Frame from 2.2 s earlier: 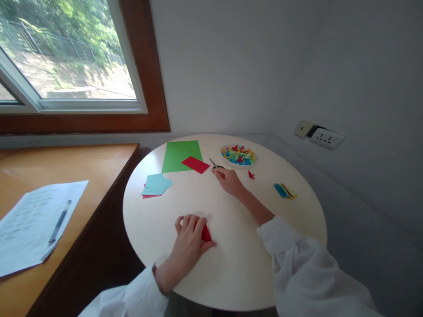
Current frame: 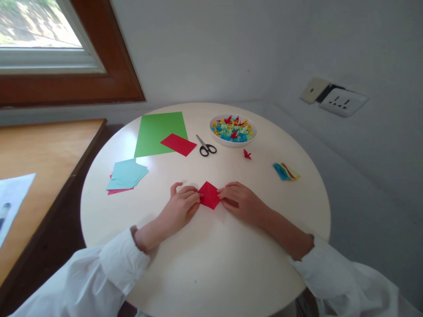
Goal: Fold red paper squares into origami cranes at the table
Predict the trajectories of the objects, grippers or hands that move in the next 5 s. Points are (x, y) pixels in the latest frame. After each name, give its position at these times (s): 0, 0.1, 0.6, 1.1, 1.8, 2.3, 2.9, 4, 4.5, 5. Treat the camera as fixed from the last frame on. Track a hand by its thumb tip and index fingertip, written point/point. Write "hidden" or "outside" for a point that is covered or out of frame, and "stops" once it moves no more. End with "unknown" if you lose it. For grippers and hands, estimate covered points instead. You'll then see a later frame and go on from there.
left hand: (197, 202)/(203, 204) (198, 202)/(201, 204) (199, 198)/(198, 200) (200, 197)/(205, 195) (200, 197)/(207, 191) (200, 198)/(207, 189) (201, 199)/(206, 190) (198, 198)/(206, 187) (192, 195)/(207, 188) (194, 191)/(207, 188)
right hand: (222, 199)/(217, 202) (221, 197)/(217, 198) (218, 191)/(218, 195) (217, 189)/(220, 195) (218, 190)/(219, 194) (217, 191)/(219, 195) (216, 190)/(218, 193) (215, 207)/(208, 197) (207, 213)/(201, 201) (202, 218)/(199, 202)

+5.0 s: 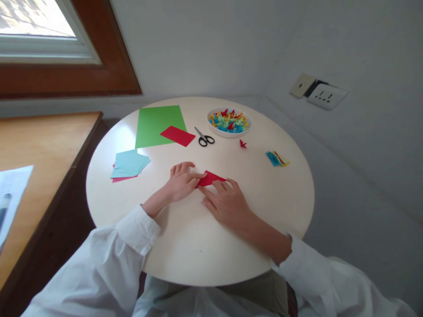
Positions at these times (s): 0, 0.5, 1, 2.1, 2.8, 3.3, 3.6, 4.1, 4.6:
small red origami paper square: (210, 179) (209, 178) (213, 180) (214, 173) (216, 174) (217, 175) (215, 177) (218, 174) (219, 174)
left hand: (195, 177)/(206, 175) (201, 183)/(207, 173) (203, 185)/(204, 175) (201, 178)/(209, 176) (208, 183)/(209, 179) (210, 181)/(209, 179) (206, 180)/(207, 178) (214, 177)/(208, 169) (220, 179)/(216, 178)
right hand: (204, 200)/(200, 187) (213, 187)/(213, 176) (214, 184)/(216, 173) (226, 188)/(214, 168) (226, 181)/(218, 174) (224, 181)/(221, 179) (219, 182)/(218, 183) (216, 180)/(224, 172) (214, 182)/(223, 171)

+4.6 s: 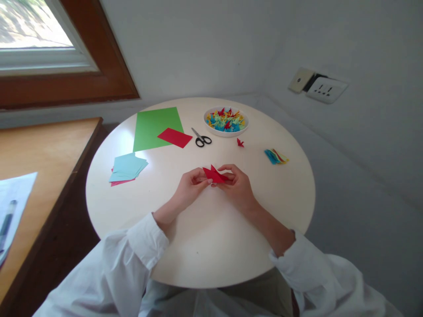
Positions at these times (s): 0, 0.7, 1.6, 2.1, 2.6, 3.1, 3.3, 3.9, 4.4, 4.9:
left hand: (216, 180)/(213, 179) (213, 179)/(206, 181) (215, 181)/(214, 184) (214, 182)/(212, 188) (215, 183)/(212, 188) (212, 179)/(210, 181) (210, 177)/(208, 179) (210, 179)/(208, 182) (211, 178)/(209, 183) (213, 181)/(212, 186)
right hand: (210, 183)/(219, 171) (214, 177)/(218, 168) (215, 177)/(215, 179) (213, 178)/(215, 179) (212, 179)/(215, 182) (216, 177)/(216, 181) (217, 176)/(217, 179) (217, 176)/(216, 177) (215, 177)/(215, 179) (213, 179)/(213, 180)

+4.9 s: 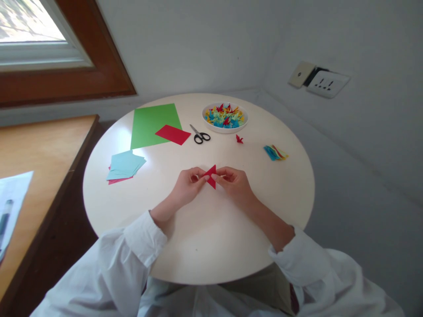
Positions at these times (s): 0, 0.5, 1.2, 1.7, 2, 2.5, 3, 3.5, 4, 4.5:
small red origami paper square: (211, 177) (210, 180) (201, 161) (199, 155) (200, 157) (197, 156) (200, 155) (203, 155) stops
left hand: (212, 177)/(211, 183) (209, 174)/(206, 180) (199, 159)/(197, 156) (199, 156)/(202, 154) (201, 158)/(202, 155) (197, 154)/(198, 158) (198, 157)/(199, 157) (197, 158)/(199, 161) (199, 157)/(197, 159) (203, 153)/(202, 158)
right hand: (212, 175)/(212, 177) (216, 171)/(217, 174) (201, 167)/(201, 158) (199, 157)/(200, 155) (200, 156)/(201, 156) (197, 159)/(199, 157) (200, 157)/(204, 156) (202, 155)/(202, 155) (204, 154)/(204, 154) (205, 153)/(204, 153)

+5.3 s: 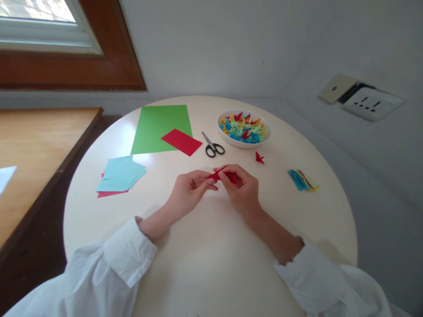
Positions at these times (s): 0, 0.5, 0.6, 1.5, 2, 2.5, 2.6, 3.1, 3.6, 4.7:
small red origami paper square: (217, 176) (218, 176) (218, 176) (220, 180) (220, 181) (216, 178) (216, 178) (216, 180) (210, 174) (206, 177)
left hand: (219, 179)/(216, 179) (218, 178)/(215, 180) (218, 178)/(215, 181) (219, 179)/(216, 183) (217, 181)/(216, 185) (214, 179)/(213, 186) (213, 180)/(214, 187) (214, 182)/(215, 185) (209, 176)/(208, 182) (207, 180)/(212, 178)
right hand: (220, 173)/(220, 174) (219, 175)/(219, 175) (220, 175)/(219, 174) (217, 177)/(216, 177) (216, 177)/(215, 179) (216, 177)/(215, 179) (217, 176)/(216, 179) (215, 178)/(213, 180) (217, 177)/(211, 174) (218, 177)/(212, 176)

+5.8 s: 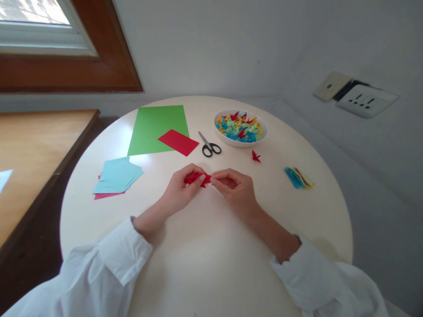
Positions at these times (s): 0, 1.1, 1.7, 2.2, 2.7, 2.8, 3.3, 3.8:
small red origami paper square: (200, 179) (199, 181) (199, 181) (204, 190) (204, 192) stops
left hand: (206, 176)/(205, 178) (205, 178)/(204, 182) (200, 182)/(202, 185) (207, 182)/(204, 189) (208, 184)/(204, 192) (208, 185)/(204, 192) stops

